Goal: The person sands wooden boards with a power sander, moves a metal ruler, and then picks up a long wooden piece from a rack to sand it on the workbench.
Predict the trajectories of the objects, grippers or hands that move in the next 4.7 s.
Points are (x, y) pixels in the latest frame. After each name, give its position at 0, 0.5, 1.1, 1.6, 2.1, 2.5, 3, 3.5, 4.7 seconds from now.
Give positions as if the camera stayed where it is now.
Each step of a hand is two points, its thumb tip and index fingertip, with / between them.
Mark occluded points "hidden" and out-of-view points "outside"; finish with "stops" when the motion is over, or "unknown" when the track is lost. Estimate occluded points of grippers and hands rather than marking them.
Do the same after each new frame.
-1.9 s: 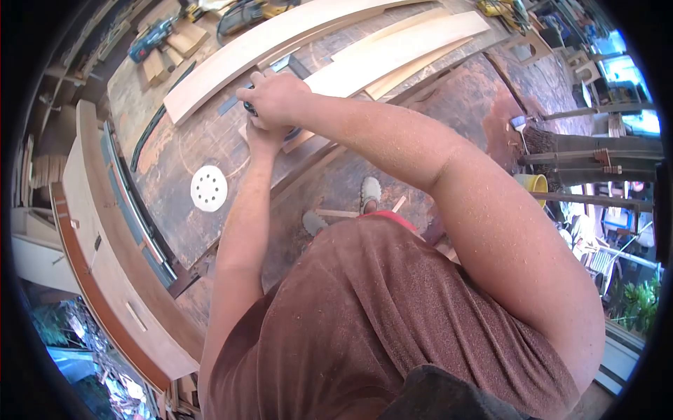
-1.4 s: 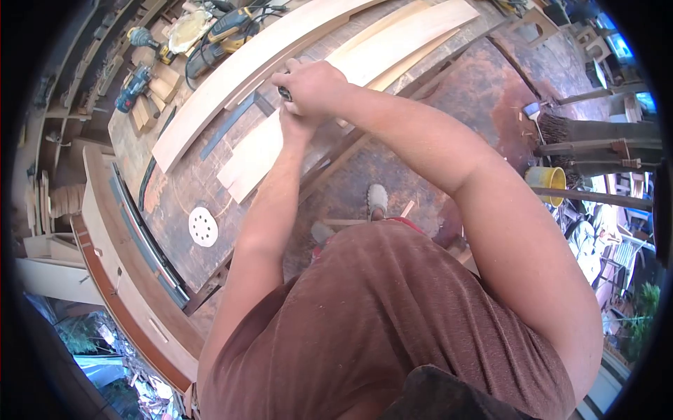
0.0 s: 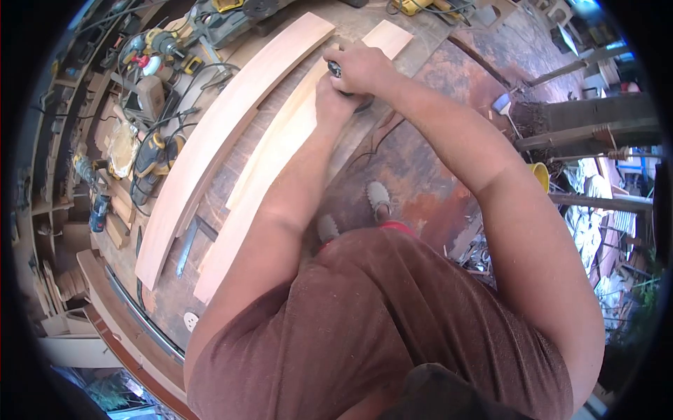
teal and black orbital sander: (349, 82) (396, 30) (379, 48) (277, 200) (211, 307) (204, 302) (243, 211) (324, 90) (320, 80)
left hand: (368, 90)/(346, 75) (308, 127)/(281, 116) (258, 182)/(239, 182) (281, 211)/(247, 189) (224, 294)/(201, 296) (216, 285)/(195, 289) (273, 196)/(235, 194) (351, 97)/(311, 82) (279, 160)/(248, 155)
right hand: (337, 74)/(328, 54) (386, 16)/(383, 4) (366, 34)/(359, 20) (264, 195)/(247, 182) (203, 318)/(186, 312) (194, 314)/(180, 314) (235, 219)/(212, 211) (316, 88)/(293, 73) (310, 70)/(294, 58)

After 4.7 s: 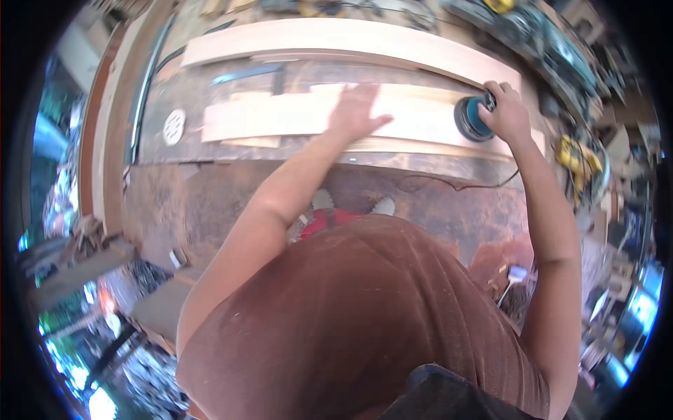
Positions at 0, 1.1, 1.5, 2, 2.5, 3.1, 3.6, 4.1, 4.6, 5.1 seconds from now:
teal and black orbital sander: (478, 115) (197, 104) (238, 99) (405, 97) (520, 127) (536, 137) (390, 109) (209, 120) (237, 120) (382, 118)
left hand: (389, 113)/(376, 82) (217, 101)/(197, 93) (263, 101)/(237, 84) (424, 115)/(401, 79) (449, 124)/(438, 94) (402, 111)/(390, 85) (390, 129)/(371, 82) (229, 121)/(213, 105) (261, 126)/(247, 104) (397, 130)/(387, 98)
right hand: (483, 103)/(486, 84) (178, 106)/(173, 91) (222, 98)/(214, 81) (400, 90)/(396, 65) (523, 113)/(528, 93) (540, 123)/(546, 106) (388, 94)/(390, 70) (192, 120)/(188, 101) (222, 122)/(221, 102) (370, 111)/(375, 78)

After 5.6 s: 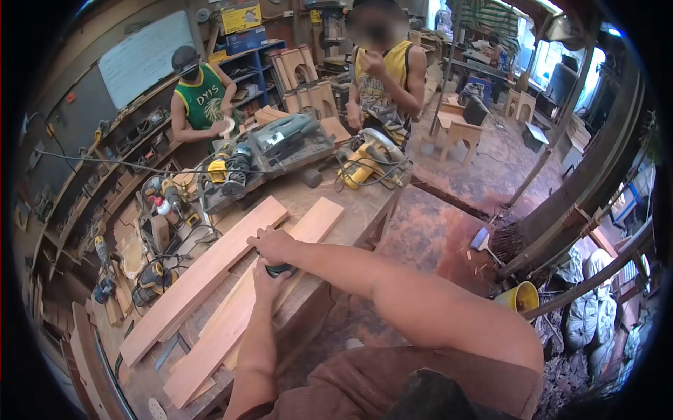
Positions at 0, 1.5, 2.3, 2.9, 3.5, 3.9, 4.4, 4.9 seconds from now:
teal and black orbital sander: (277, 264) (301, 234) (363, 231) (316, 221) (305, 219) stops
long pale wooden board: (254, 291) (254, 291) (245, 286) (246, 301) (242, 311) stops
left hand: (290, 272)/(272, 256) (280, 289)/(258, 261) (252, 279)/(238, 281) (250, 283)/(241, 285) (247, 328)/(234, 295) (249, 333)/(238, 301) (258, 314)/(240, 284) (268, 262)/(251, 258)
right hand: (266, 259)/(253, 239) (300, 232)/(288, 210) (372, 224)/(371, 198) (309, 212)/(302, 192) (296, 207)/(288, 189) (294, 210)/(284, 193) (294, 207)/(288, 188) (297, 209)/(291, 195)

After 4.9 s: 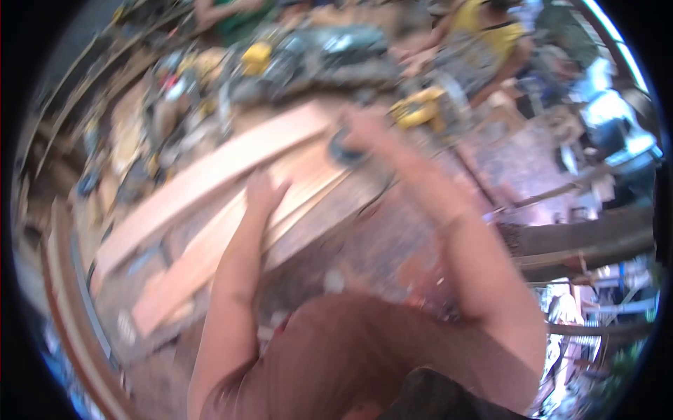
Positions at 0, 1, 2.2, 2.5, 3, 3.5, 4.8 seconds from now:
teal and black orbital sander: (348, 144) (323, 175) (354, 160) (364, 153) (343, 155) (351, 143) (335, 150)
left hand: (289, 181)/(267, 169) (291, 228)/(269, 197) (292, 224)/(270, 194) (297, 215)/(273, 182) (309, 204)/(280, 157) (281, 235)/(269, 201) (280, 235)/(270, 200)
right hand: (347, 132)/(343, 113) (314, 162)/(316, 139) (351, 143)/(355, 127) (359, 133)/(364, 114) (335, 137)/(340, 117) (347, 124)/(352, 105) (328, 133)/(330, 114)

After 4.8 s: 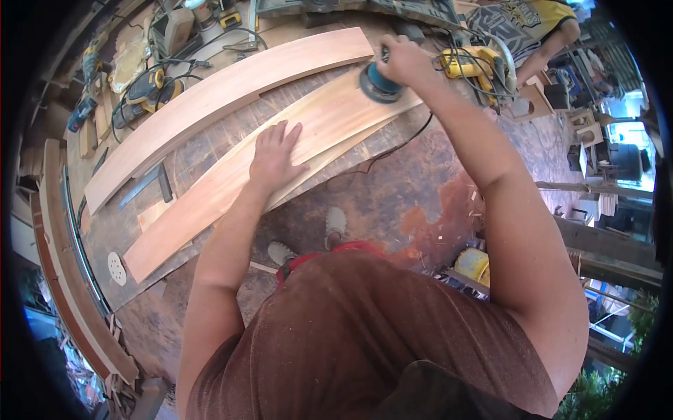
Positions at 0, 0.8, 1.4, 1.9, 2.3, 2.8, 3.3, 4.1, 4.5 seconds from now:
teal and black orbital sander: (383, 79) (379, 88) (372, 103) (390, 80) (419, 71) (405, 71) (403, 82) (417, 87) (396, 100)
left hand: (304, 163)/(299, 122) (306, 162)/(299, 122) (384, 119)/(365, 83) (387, 99)/(382, 80) (423, 88)/(404, 66) (356, 137)/(334, 87) (356, 147)/(334, 104) (311, 166)/(289, 128) (296, 162)/(275, 136)
right hand: (379, 59)/(385, 41) (375, 68)/(379, 49) (367, 91)/(363, 70) (390, 90)/(397, 68) (413, 78)/(418, 73) (389, 74)/(396, 68) (388, 85)/(395, 76) (398, 88)/(408, 80) (377, 102)/(384, 90)

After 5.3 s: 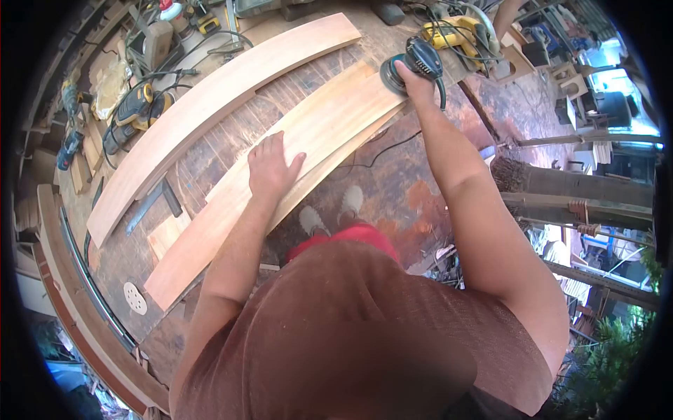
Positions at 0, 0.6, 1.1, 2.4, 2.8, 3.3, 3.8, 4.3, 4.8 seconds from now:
teal and black orbital sander: (415, 66) (374, 97) (411, 57) (412, 52) (400, 60) (383, 72) (411, 48) (392, 65) (375, 74)
right hand: (395, 61)/(403, 59) (352, 102)/(361, 91) (392, 57)/(401, 53) (398, 53)/(402, 46) (385, 66)/(389, 58) (373, 83)/(378, 68) (394, 52)/(401, 45) (379, 73)/(379, 63) (359, 85)/(361, 72)

